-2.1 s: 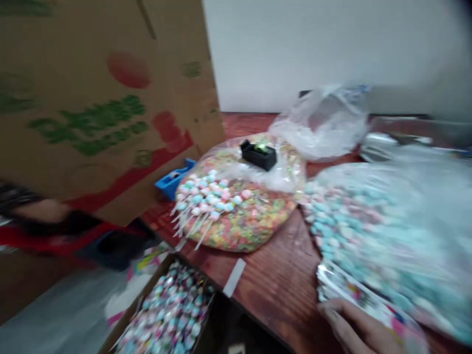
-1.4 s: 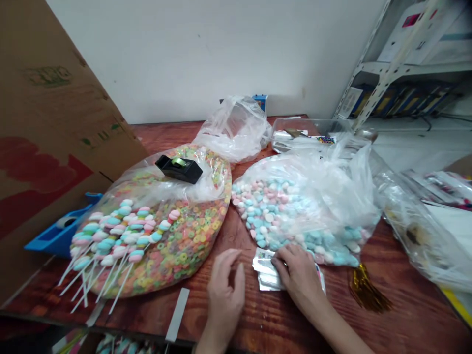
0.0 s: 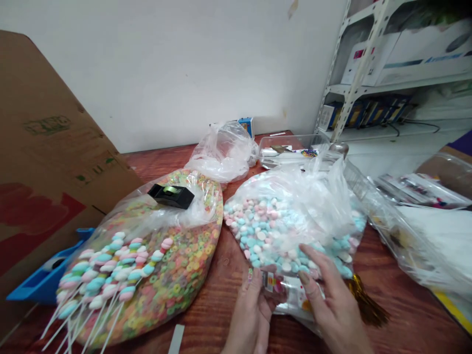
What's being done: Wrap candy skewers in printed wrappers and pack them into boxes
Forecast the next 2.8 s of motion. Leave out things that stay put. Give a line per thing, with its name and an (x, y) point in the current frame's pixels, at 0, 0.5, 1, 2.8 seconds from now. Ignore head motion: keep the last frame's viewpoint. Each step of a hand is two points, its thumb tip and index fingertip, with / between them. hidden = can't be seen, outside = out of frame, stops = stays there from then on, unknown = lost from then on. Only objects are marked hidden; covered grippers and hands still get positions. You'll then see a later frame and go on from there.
printed clear candy wrapper: (274, 284) (270, 276) (270, 268) (264, 278)
left hand: (262, 269)/(272, 267) (269, 269)/(264, 267) (253, 261)/(255, 270) unknown
right hand: (300, 276)/(300, 249) (289, 278)/(284, 283) (306, 295)/(294, 270) (279, 294)/(273, 296)

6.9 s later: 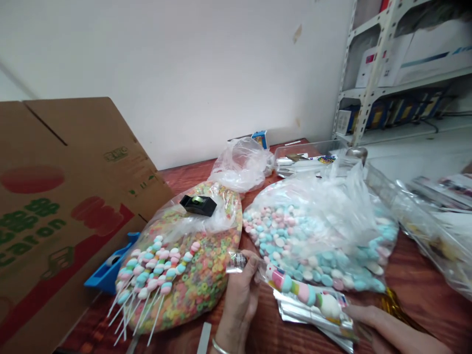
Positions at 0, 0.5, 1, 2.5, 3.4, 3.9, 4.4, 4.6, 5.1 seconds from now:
printed clear candy wrapper: (284, 282) (289, 278) (293, 281) (292, 267) (301, 252) (314, 257) (310, 250) (312, 251) (348, 261)
pastel marshmallow skewer: (304, 293) (298, 286) (300, 286) (295, 271) (303, 254) (315, 258) (311, 252) (313, 253) (349, 261)
left hand: (255, 256)/(253, 261) (277, 251)/(274, 249) (281, 253)/(279, 254) (290, 251)/(297, 258) (318, 273)/(329, 267) (335, 287)/(339, 279) (330, 275)/(327, 277) (333, 276)/(330, 277) (336, 276)/(342, 285)

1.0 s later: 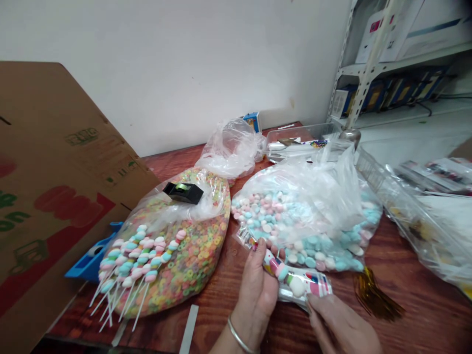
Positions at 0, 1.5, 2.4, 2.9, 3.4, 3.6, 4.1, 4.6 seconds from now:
printed clear candy wrapper: (276, 267) (275, 254) (285, 240) (298, 244) (294, 237) (296, 238) (330, 246) (337, 254)
pastel marshmallow skewer: (282, 272) (278, 258) (286, 242) (298, 245) (295, 239) (296, 239) (331, 247) (338, 254)
gold twist tie: hidden hidden hidden hidden hidden hidden (392, 291) (319, 271)
left hand: (265, 241)/(263, 242) (273, 239)/(280, 246) (300, 260)/(311, 253) (316, 273)/(320, 264) (312, 261)/(309, 263) (314, 262)/(312, 262) (317, 261)/(323, 270) (316, 265)/(322, 260)
right hand: (313, 316)/(303, 304) (300, 301)/(293, 298) (305, 263)/(299, 270) (317, 271)/(308, 284) (401, 295)/(391, 286) (397, 290)/(392, 296) (395, 294)/(387, 296) (323, 271)/(321, 282)

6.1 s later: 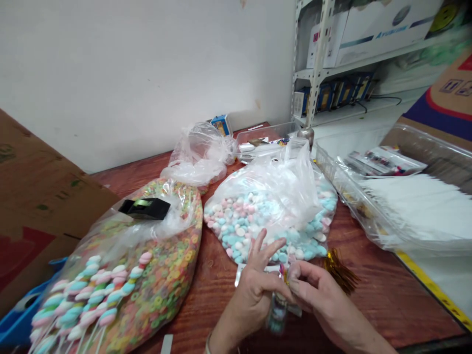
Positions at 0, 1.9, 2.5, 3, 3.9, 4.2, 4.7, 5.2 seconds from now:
printed clear candy wrapper: (271, 271) (271, 271) (271, 271) (263, 277) (251, 270) (254, 269) (257, 268) (253, 260)
right hand: (291, 280)/(299, 290) (257, 282)/(259, 287) (255, 277)/(257, 281) (252, 279)/(254, 280) (258, 274)/(266, 245) (251, 275)/(252, 275) (250, 270)/(254, 280) (256, 286)/(250, 267)

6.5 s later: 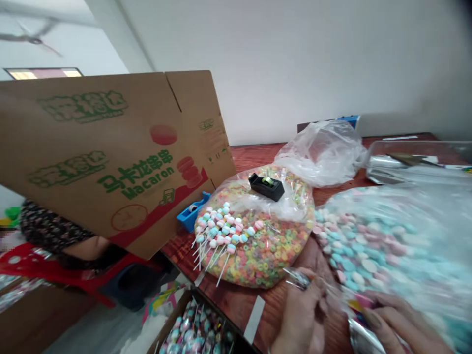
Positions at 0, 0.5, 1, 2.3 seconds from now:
printed clear candy wrapper: (332, 293) (187, 296) (196, 268) (155, 257)
left hand: (319, 277)/(311, 282) (181, 288)/(179, 301) (192, 259)/(191, 262) (158, 251)/(159, 246)

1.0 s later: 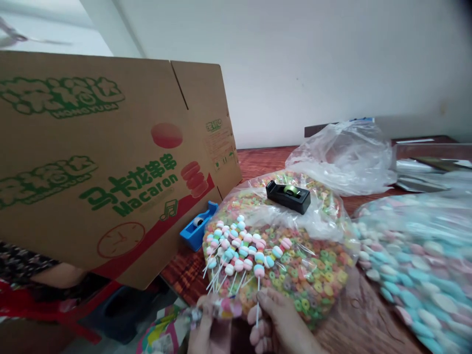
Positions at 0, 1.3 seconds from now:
printed clear candy wrapper: (218, 310) (160, 296)
left hand: (213, 299)/(210, 301) (164, 286)/(165, 279)
right hand: (254, 286)/(257, 300) (211, 269)/(211, 273)

